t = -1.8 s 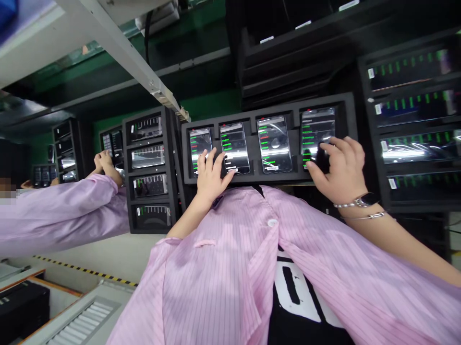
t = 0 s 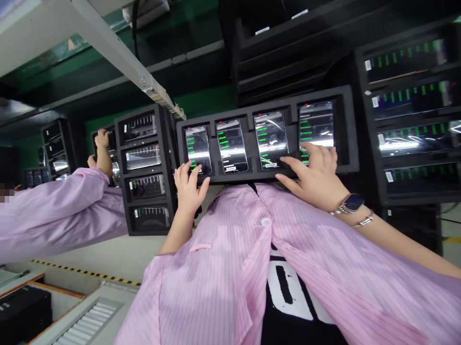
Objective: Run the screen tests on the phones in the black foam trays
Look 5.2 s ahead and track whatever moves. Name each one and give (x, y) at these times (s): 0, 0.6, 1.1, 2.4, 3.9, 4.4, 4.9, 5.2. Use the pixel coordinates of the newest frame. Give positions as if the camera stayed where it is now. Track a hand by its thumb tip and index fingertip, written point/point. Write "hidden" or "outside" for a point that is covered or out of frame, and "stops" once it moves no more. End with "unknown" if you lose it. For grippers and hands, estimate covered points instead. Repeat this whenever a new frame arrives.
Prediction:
left hand: (207, 178)/(200, 167) (199, 174)/(198, 172) (201, 161)/(193, 153) (238, 180)/(232, 159) (244, 192)/(244, 180) (244, 191)/(242, 179) (243, 192)/(241, 179) (245, 171)/(236, 150)
right hand: (279, 174)/(281, 161) (278, 176)/(279, 162) (273, 154)/(280, 141) (270, 168)/(278, 149) unknown

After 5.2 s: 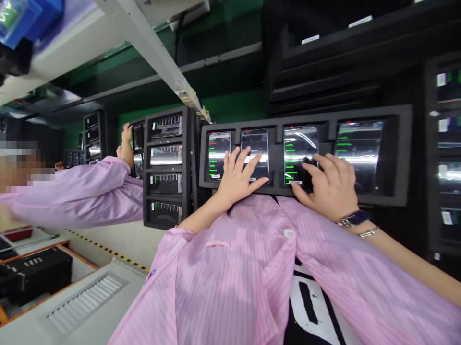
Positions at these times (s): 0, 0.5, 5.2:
left hand: (265, 181)/(258, 157) (253, 182)/(241, 158) (255, 188)/(249, 167)

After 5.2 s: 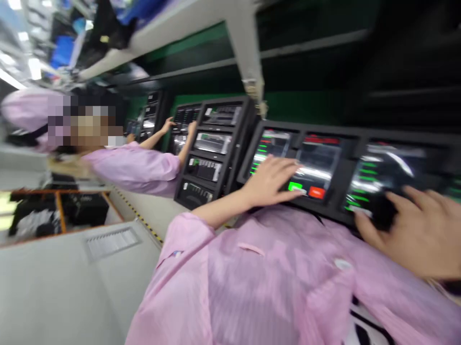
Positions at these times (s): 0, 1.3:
left hand: (304, 195)/(303, 172) (299, 185)/(298, 171)

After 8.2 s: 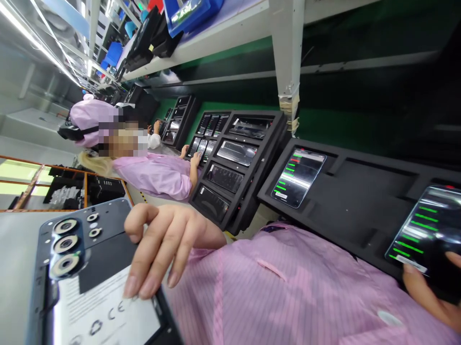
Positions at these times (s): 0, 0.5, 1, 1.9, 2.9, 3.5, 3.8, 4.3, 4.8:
smartphone with dark blue back: (262, 213) (325, 188) (353, 189) (370, 191) stops

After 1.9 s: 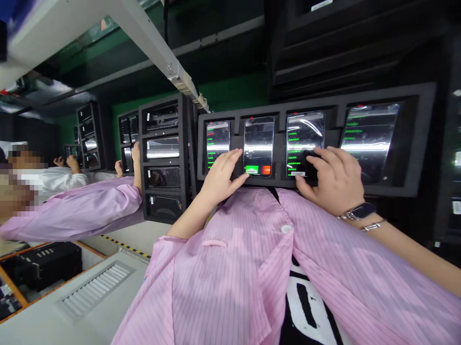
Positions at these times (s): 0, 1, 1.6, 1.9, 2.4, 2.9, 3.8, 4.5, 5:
left hand: (248, 176)/(243, 151) (254, 177)/(248, 162) (254, 174)/(248, 152) (257, 174)/(249, 152) (295, 91)/(285, 95) (255, 122)/(262, 101) (229, 169)/(221, 152) (199, 162)/(184, 140) (245, 187)/(243, 168)
right hand: (297, 174)/(306, 158) (298, 173)/(306, 157) (293, 173)/(307, 153) (293, 173)/(307, 154) (292, 172)/(304, 157) (292, 173)/(303, 156) (325, 174)/(351, 147) unknown

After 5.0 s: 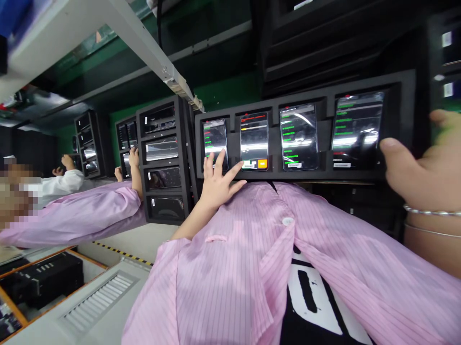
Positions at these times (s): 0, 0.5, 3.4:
black foam tray of phones: (295, 134) (295, 133) (310, 121)
left hand: (245, 183)/(241, 164) (246, 173)/(239, 154) (202, 168)/(198, 155)
right hand: (373, 152)/(427, 111) (313, 165)/(336, 136) (440, 139)/outside

